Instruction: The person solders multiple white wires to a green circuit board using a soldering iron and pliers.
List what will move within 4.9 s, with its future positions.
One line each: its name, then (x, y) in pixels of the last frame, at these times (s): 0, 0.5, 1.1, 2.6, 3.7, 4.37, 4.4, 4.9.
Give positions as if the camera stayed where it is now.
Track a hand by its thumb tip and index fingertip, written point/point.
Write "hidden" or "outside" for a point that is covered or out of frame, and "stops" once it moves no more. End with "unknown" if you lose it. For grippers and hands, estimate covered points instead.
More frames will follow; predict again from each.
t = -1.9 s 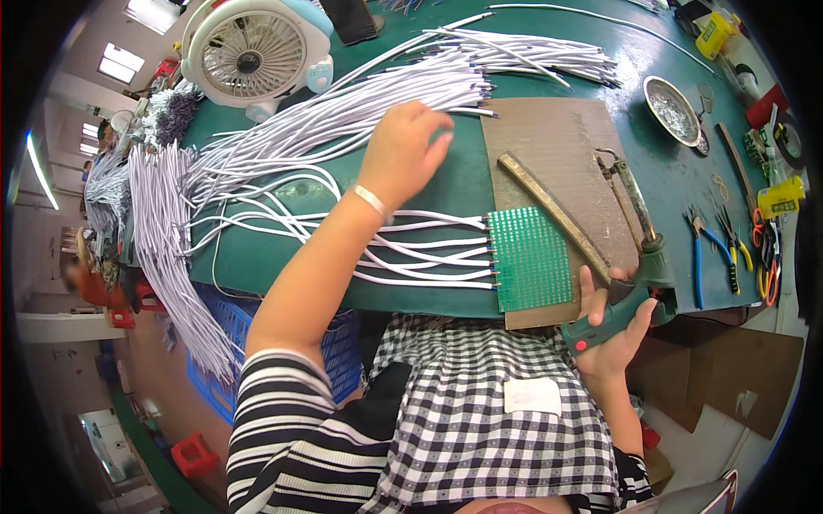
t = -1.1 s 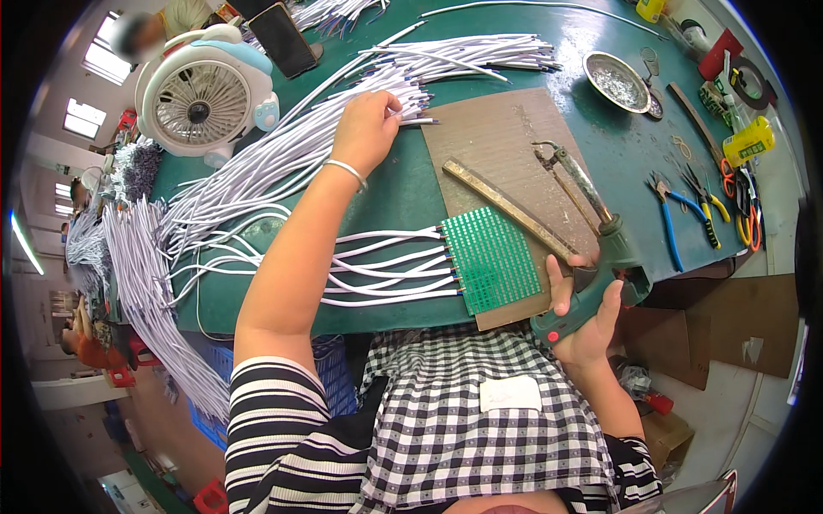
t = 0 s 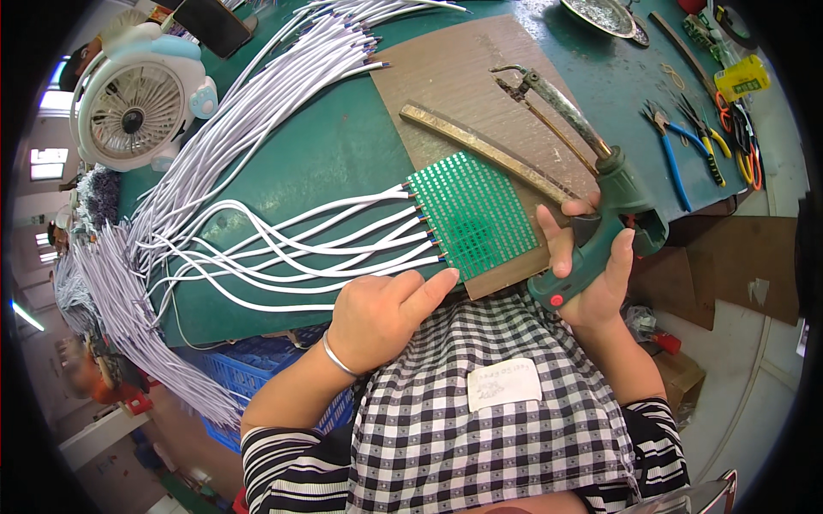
green soldering gun: (622, 193) (630, 202) (617, 314) (573, 339) (571, 344) (571, 344) (571, 344) (595, 340)
white wire: (264, 308) (269, 309) (273, 293) (279, 288) hidden (280, 289) stops
left hand: (424, 302)/(448, 276) (432, 284)/(428, 271) stops
right hand: (635, 229)/(590, 187) (646, 245)/(597, 201) (610, 349)/(587, 303) (553, 356)/(564, 323) (556, 353)/(566, 325) (555, 355)/(566, 325) (556, 355)/(567, 326) (567, 352)/(567, 326)

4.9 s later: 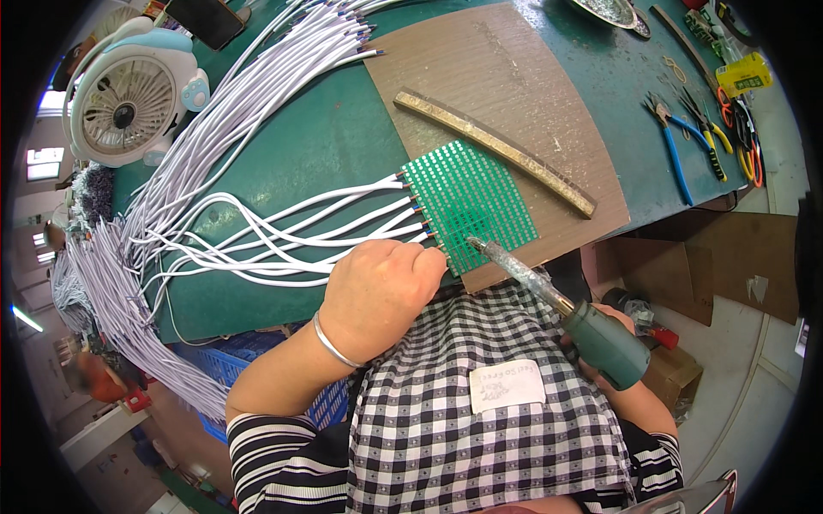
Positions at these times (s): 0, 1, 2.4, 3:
green soldering gun: (594, 334) (632, 291) (614, 289) (600, 329)
white wire: (270, 283) (275, 303) stops
white wire: hidden (225, 150) (276, 268) (281, 271)
left hand: (427, 274)/(422, 270) (341, 60)/(334, 58) (429, 301)/(444, 278) (433, 288)/(434, 281)
right hand: (566, 347)/(566, 320) (620, 329)/(596, 285) (605, 326)/(580, 285) (573, 349)/(575, 328)

